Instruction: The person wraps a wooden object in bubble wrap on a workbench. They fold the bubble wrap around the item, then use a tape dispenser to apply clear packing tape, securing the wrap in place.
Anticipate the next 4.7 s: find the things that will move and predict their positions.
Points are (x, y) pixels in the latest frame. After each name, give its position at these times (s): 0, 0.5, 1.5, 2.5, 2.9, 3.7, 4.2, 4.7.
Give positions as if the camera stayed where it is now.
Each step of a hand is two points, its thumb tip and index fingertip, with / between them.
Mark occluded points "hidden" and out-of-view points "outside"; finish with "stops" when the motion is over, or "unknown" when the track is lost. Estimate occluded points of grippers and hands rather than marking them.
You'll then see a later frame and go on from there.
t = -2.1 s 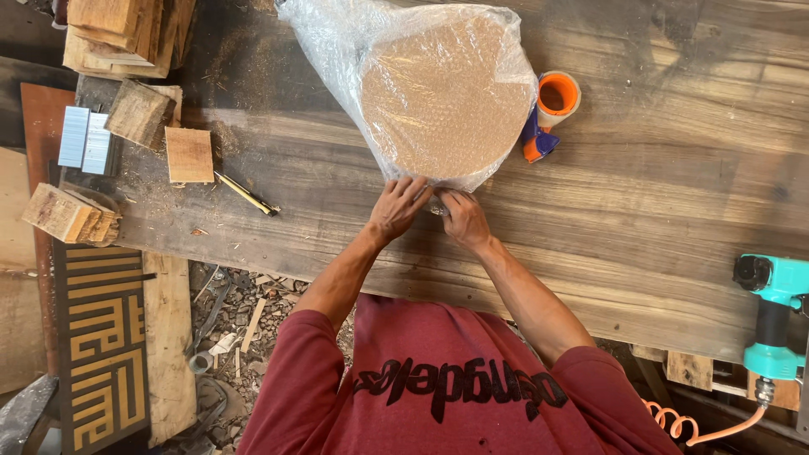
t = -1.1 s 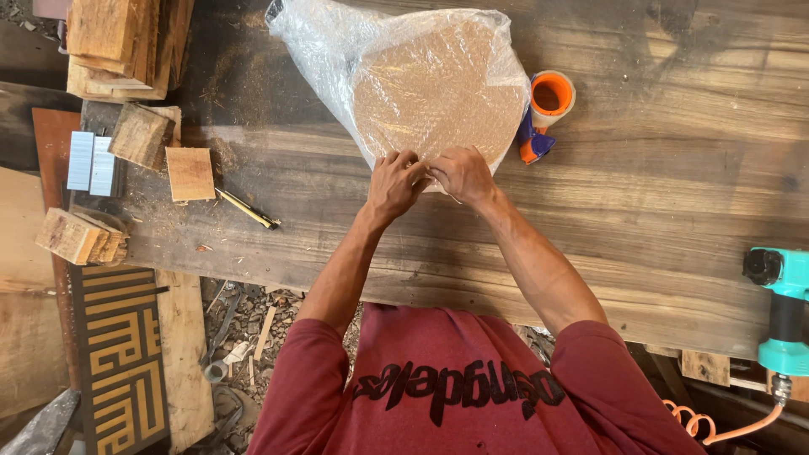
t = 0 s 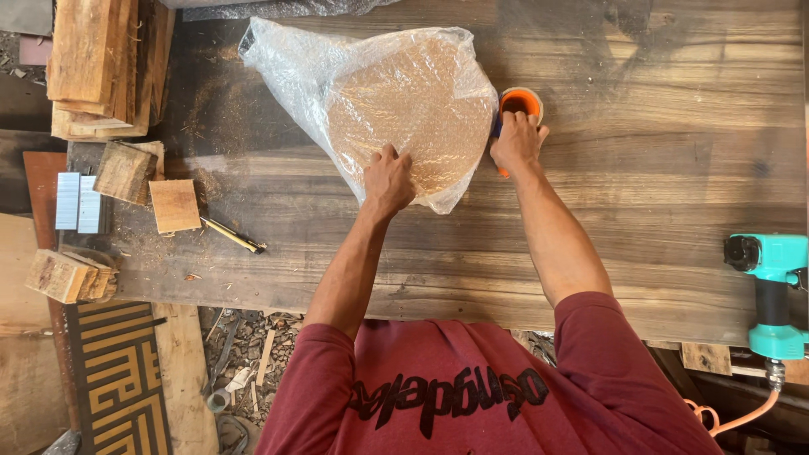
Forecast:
blue and orange tape dispenser: (516, 121) (474, 155) (402, 160) (391, 155) (388, 153) (393, 60) (403, 63) (394, 55)
left hand: (407, 185)/(407, 171) (401, 184)/(403, 167) (390, 211)/(391, 182) (385, 188)/(395, 162) (407, 198)/(399, 166) (419, 195)/(394, 156) (426, 171)/(401, 120) (425, 167)/(398, 100)
right hand: (495, 141)/(504, 123) (468, 156)/(478, 145) (396, 141)/(411, 149) (383, 137)/(398, 144) (381, 138)/(395, 145) (388, 39)/(398, 42) (396, 36)/(404, 45) (388, 27)/(395, 38)

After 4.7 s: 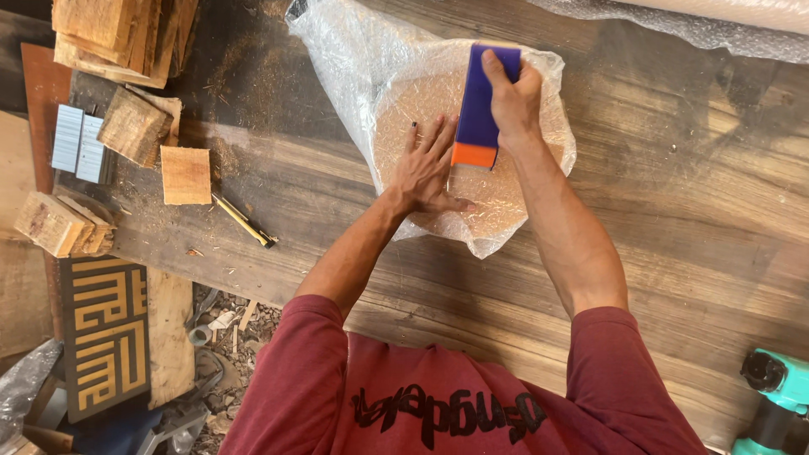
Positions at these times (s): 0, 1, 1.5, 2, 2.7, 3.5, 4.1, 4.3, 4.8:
blue and orange tape dispenser: (487, 104) (496, 47) (495, 42) outside outside outside (627, 172) (607, 197) (608, 222)
left hand: (474, 212)/(465, 128) (476, 147)/(453, 106) (481, 154)/(465, 62) (474, 131)/(468, 60) (487, 46)/(488, 50) (490, 54)/(479, 30) (484, 150)/(478, 110) (454, 182)/(447, 145) (404, 195)/(396, 206)
right hand: (485, 56)/(486, 63) (486, 0)/(497, 9) outside/(498, 7) outside outside outside (612, 139)/(635, 139) (587, 182)/(608, 178) (485, 241)/(536, 198)

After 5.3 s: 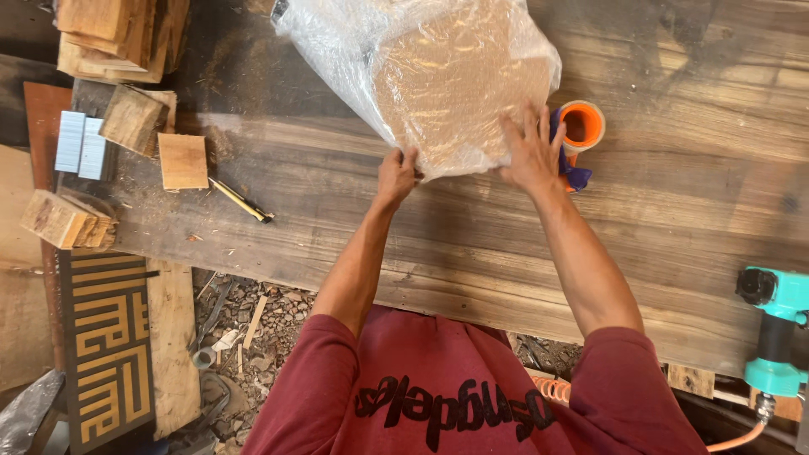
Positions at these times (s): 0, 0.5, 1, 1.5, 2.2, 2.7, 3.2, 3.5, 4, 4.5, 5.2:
round wooden object in bubble wrap: (440, 73) (450, 63) (450, 63) (450, 63) (450, 63) (450, 63) (446, 61) stops
blue and orange tape dispenser: (574, 142) (578, 142) (591, 132) (511, 140) (487, 87) (483, 83) (476, 30) (474, 8) outside outside outside
left hand: (414, 147)/(416, 163) (493, 178)/(477, 195) (536, 173)/(548, 167) (475, 183)/(478, 185) (432, 228)/(436, 227) (431, 182)/(437, 182) (431, 157)/(423, 166) (436, 151)/(434, 141) (444, 92)/(447, 101) (444, 95)/(448, 107) (451, 108)/(452, 107)
right hand: (497, 173)/(501, 117) (551, 153)/(565, 139) (586, 110)/(586, 107) (505, 116)/(507, 115) (475, 48)/(479, 45) (457, 71)/(466, 54) (454, 22)/(463, 3) (455, 2)/outside (431, 8)/(449, 8) (411, 35)/(442, 20) outside

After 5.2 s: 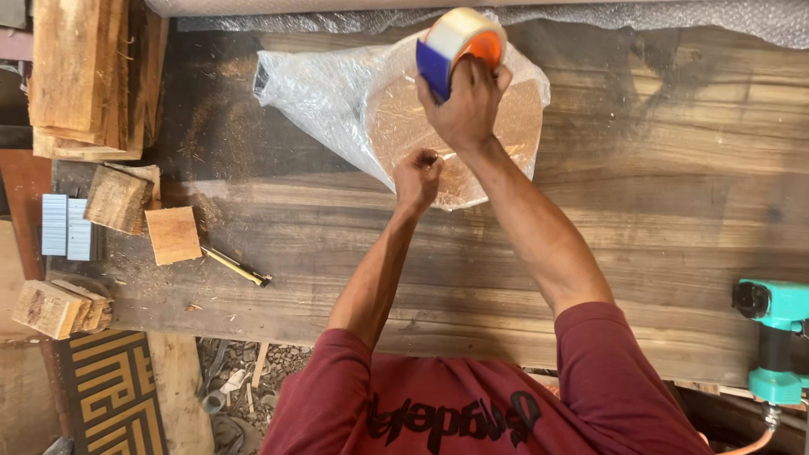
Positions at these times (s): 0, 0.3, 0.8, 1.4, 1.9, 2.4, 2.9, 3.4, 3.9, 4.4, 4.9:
blue and orange tape dispenser: (458, 56) (518, 60) (574, 128) (610, 154) (608, 159) (608, 159) (601, 162) (597, 180) (551, 182) (519, 146) (519, 172)
left hand: (440, 162)/(441, 160) (443, 161)/(438, 153) (443, 141)/(431, 120) (453, 156)/(422, 140) (463, 187)/(405, 196) (432, 187)/(371, 172) (467, 186)/(414, 171) (573, 199)/(524, 178) (517, 228)/(523, 217) (488, 261)/(492, 254) (465, 231)/(466, 227)
right hand: (418, 76)/(447, 65) (470, 79)/(505, 80) (529, 127)/(556, 114) (547, 133)/(575, 107) (502, 116)/(538, 64) (511, 165)/(534, 138) (564, 166)/(592, 138) (577, 171)/(588, 165) (547, 154)/(546, 152) (518, 110)/(523, 106) (499, 153)/(498, 132)

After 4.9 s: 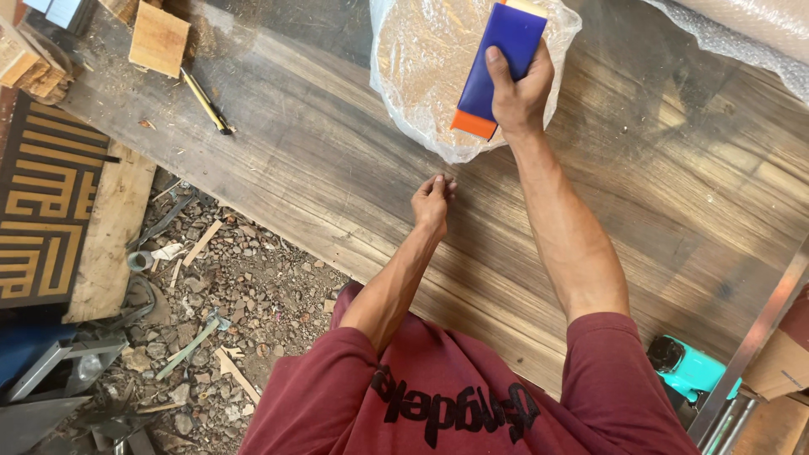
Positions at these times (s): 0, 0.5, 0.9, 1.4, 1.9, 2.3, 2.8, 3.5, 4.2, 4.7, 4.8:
round wooden object in bubble wrap: (461, 53) (458, 51) (462, 45) (458, 42) (460, 45) (460, 45) (462, 43) (467, 41) (457, 45) (447, 60) (445, 62)
blue and orange tape dispenser: (501, 68) (493, 54) (500, 39) (483, 11) outside outside (529, 45) (576, 144) (571, 148) stops
left hand: (440, 176)/(443, 174) (448, 152)/(446, 170) (441, 152)/(416, 109) (462, 106)/(457, 115) (460, 109)/(458, 109) (456, 104)/(455, 82) (465, 91)/(459, 82) (486, 100)/(474, 68) (431, 105)/(369, 74) (409, 115)/(353, 75) (402, 115)/(348, 75)
right hand: (492, 51)/(503, 40) (477, 47)/(490, 29) (489, 20)/(499, 13) (463, 4)/(486, 7) outside outside (506, 29)/(536, 40) (559, 130)/(582, 126) (510, 80)/(555, 68) (494, 123)/(531, 111) (486, 131)/(522, 121)

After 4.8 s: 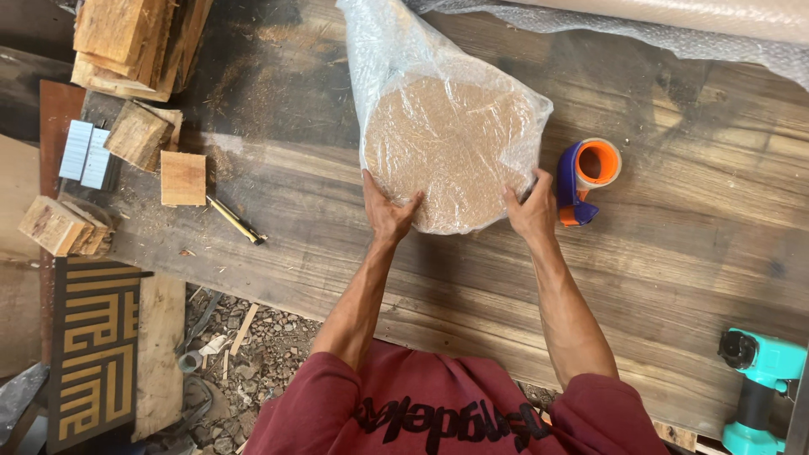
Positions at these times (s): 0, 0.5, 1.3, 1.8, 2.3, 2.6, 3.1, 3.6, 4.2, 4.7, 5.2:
round wooden object in bubble wrap: (445, 131) (450, 175) (481, 107) (482, 76) (459, 89) (455, 100) (487, 38) (483, 59) (480, 88) stops
blue and orange tape dispenser: (584, 178) (584, 178) (584, 178) (584, 178) (584, 178) (584, 178) (584, 178) (584, 178) (584, 178) (596, 166) (598, 194)
left hand: (421, 194)/(362, 170) (410, 221)/(357, 184) (440, 132)/(393, 85) (466, 151)/(410, 118) (430, 163)/(379, 131) (422, 178)/(375, 141) (456, 98)/(415, 62) (450, 127)/(410, 94) (417, 145)/(394, 99) (509, 193)/(513, 165) (579, 204)/(560, 202)
right hand: (503, 188)/(534, 169) (479, 259)/(516, 245) (486, 188)/(520, 184) (492, 150)/(525, 148) (467, 180)/(481, 175) (456, 197)/(472, 193) (484, 113)/(503, 117) (479, 145)/(497, 149) (434, 191)/(450, 187) (566, 168)/(587, 157) (617, 174)/(628, 173)

